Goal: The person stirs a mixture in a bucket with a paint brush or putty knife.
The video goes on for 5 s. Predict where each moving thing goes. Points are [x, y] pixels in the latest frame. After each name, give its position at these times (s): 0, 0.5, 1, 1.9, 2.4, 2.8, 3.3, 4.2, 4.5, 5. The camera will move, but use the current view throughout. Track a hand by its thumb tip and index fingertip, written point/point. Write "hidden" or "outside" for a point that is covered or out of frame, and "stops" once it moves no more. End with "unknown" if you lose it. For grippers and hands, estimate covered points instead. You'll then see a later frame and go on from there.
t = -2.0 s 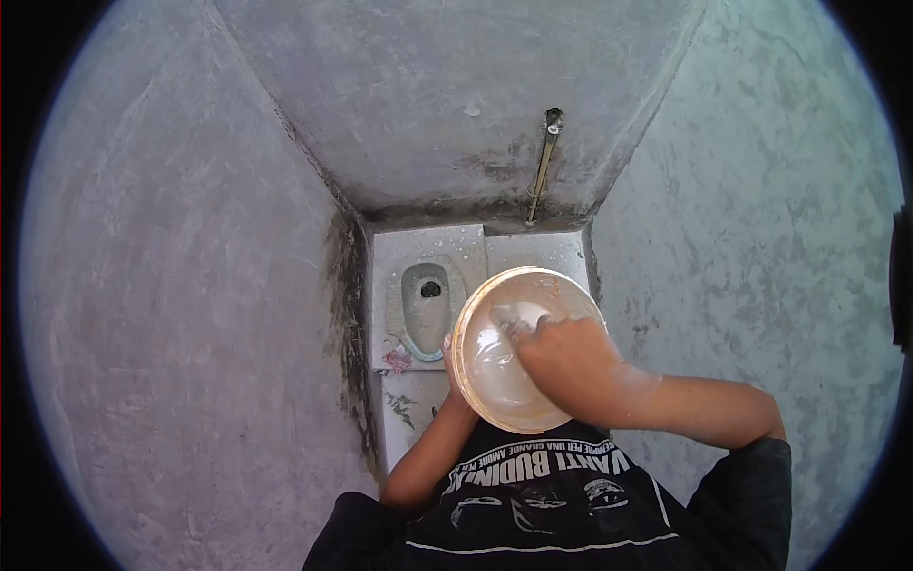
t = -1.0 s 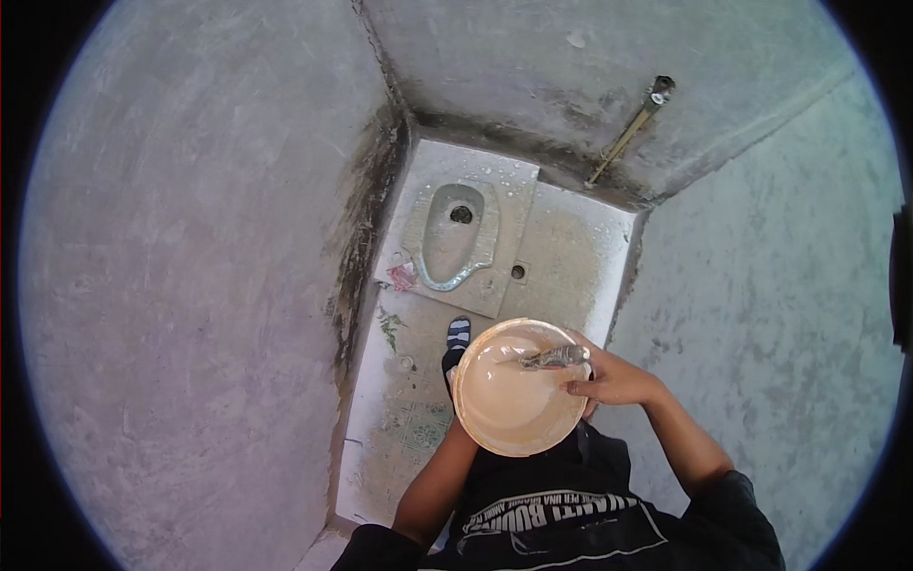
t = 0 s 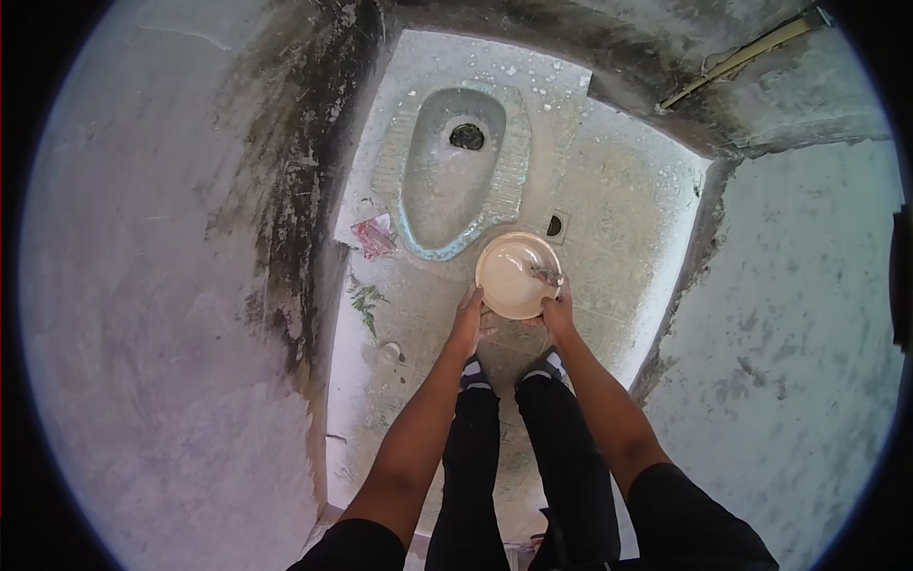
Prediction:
peach plastic bucket: [518, 276] [500, 266] stops
paint-stained putty knife: [542, 274] [521, 258] [511, 265] [497, 258] [523, 264] [496, 267] [490, 261] [512, 258] [493, 268] [505, 263]
red and white plastic packet: [375, 236] [375, 236] [376, 232] [360, 304] [379, 369] [370, 383] [375, 393] [373, 401] [375, 395] [411, 371]
left hand: [480, 285]/[482, 286] [399, 270]/[406, 273] [370, 248]/[370, 262] [337, 316]/[344, 305] [354, 370]/[362, 358] [349, 384]/[356, 373] [354, 391]/[362, 380] [354, 397]/[362, 385] [353, 391]/[361, 380] [394, 370]/[406, 360]
right hand: [542, 302]/[549, 270] [514, 287]/[541, 259] [522, 284]/[524, 265] [495, 272]/[502, 257] [511, 281]/[511, 279] [498, 261]/[495, 264] [488, 277]/[487, 273] [513, 266]/[517, 262] [490, 273]/[493, 275] [493, 277]/[497, 278]

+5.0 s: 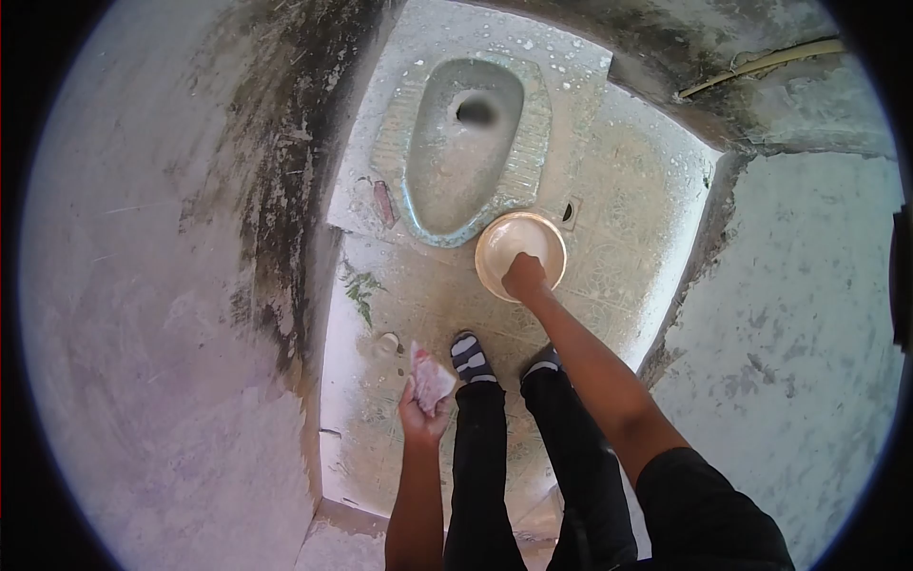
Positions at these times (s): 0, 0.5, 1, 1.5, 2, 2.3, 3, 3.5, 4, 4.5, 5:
paint-stained putty knife: [526, 252] [544, 247] [529, 258] [531, 242] [539, 295] [543, 303] [539, 309] [546, 309] [551, 315] [541, 302] [539, 313]
red and white plastic packet: [429, 378] [515, 303] [495, 296] [487, 318] [427, 407] [461, 386] [535, 331] [537, 328] [528, 266] [535, 323] [531, 302]
left hand: [407, 376]/[419, 364] [487, 298]/[506, 287] [464, 292]/[469, 289] [459, 321]/[468, 309] [404, 410]/[412, 401] [454, 389]/[448, 380] [531, 349]/[536, 324] [528, 348]/[535, 322] [520, 276]/[535, 257] [528, 346]/[534, 324] [535, 316]/[541, 297]
right hand: [514, 269]/[517, 269] [551, 264]/[553, 243] [537, 279]/[539, 260] [538, 261]/[542, 253] [542, 313]/[551, 312] [546, 325]/[563, 318] [551, 330]/[541, 318] [557, 338]/[549, 320] [561, 347]/[555, 331] [534, 330]/[533, 329] [532, 344]/[534, 341]

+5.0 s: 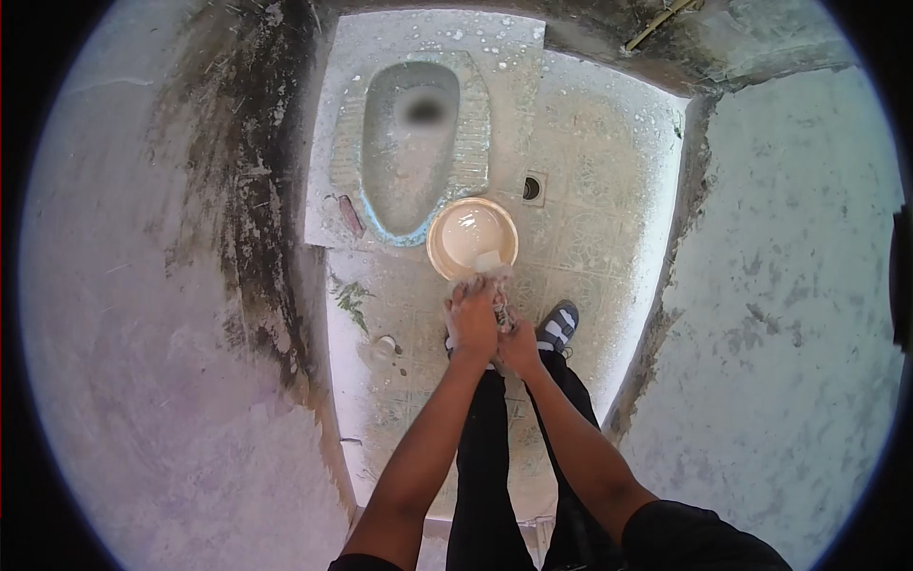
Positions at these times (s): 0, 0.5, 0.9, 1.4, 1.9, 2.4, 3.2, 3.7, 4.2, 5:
paint-stained putty knife: [498, 294] [505, 291] [495, 283] [486, 293] [462, 247] [468, 257] [465, 257] [469, 251] [469, 246] [466, 243]
red and white plastic packet: [482, 284] [482, 277] [478, 271] [451, 277] [416, 303] [387, 283] [374, 268] [384, 255] [392, 237] [392, 235]
left hand: [488, 297]/[492, 278] [477, 294]/[485, 277] [466, 285]/[476, 268] [445, 287]/[445, 277] [410, 316]/[400, 305] [382, 292]/[377, 287] [369, 281]/[365, 279] [383, 275]/[376, 272] [386, 253]/[374, 249] [368, 359]/[337, 364]
right hand: [495, 326]/[497, 323] [502, 328]/[504, 318] [503, 312]/[504, 315] [491, 315]/[500, 302] [461, 256]/[471, 257] [467, 262]/[475, 257] [467, 266]/[468, 252] [471, 260]/[475, 247] stops

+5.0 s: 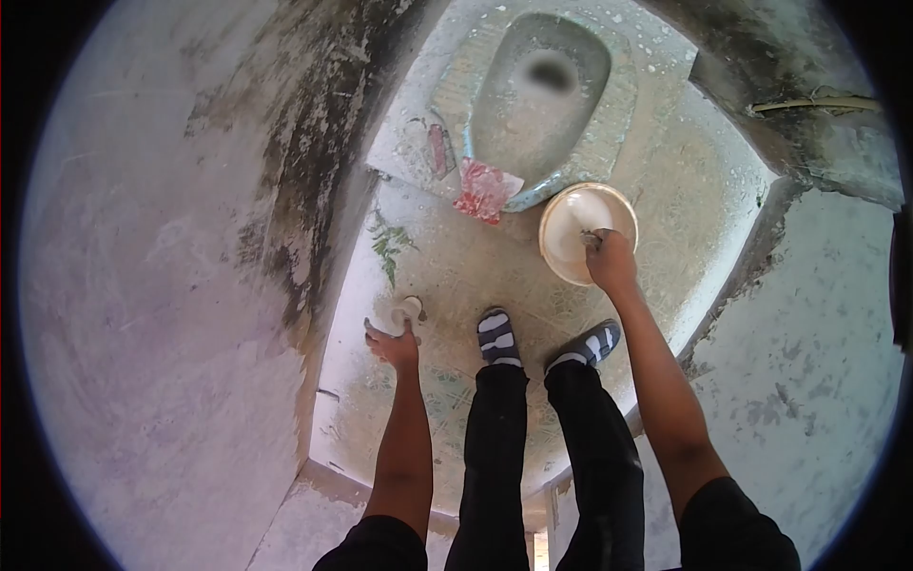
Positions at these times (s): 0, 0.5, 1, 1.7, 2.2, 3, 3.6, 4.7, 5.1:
paint-stained putty knife: [589, 234] [578, 246] [589, 263] [620, 276] [626, 281] [630, 282] [589, 243] [611, 231] [620, 226]
small clear plastic cup: [408, 310] [405, 310] [447, 324] [584, 304] [583, 296] [582, 297] [498, 317] [466, 315] [471, 315]
left hand: [404, 323]/[365, 319] [422, 317]/[383, 301] [463, 341]/[434, 303] [588, 328]/[585, 269] [586, 322]/[582, 260] [585, 323]/[580, 263] [510, 337]/[484, 291] [480, 332]/[447, 297] [482, 333]/[450, 297]
right hand: [594, 248]/[594, 239] [577, 257]/[583, 249] [595, 283]/[601, 267] [632, 296]/[624, 286] [631, 298]/[633, 285] [636, 297]/[639, 285] [596, 243]/[587, 246] [583, 250]/[583, 254] [628, 239]/[625, 240]

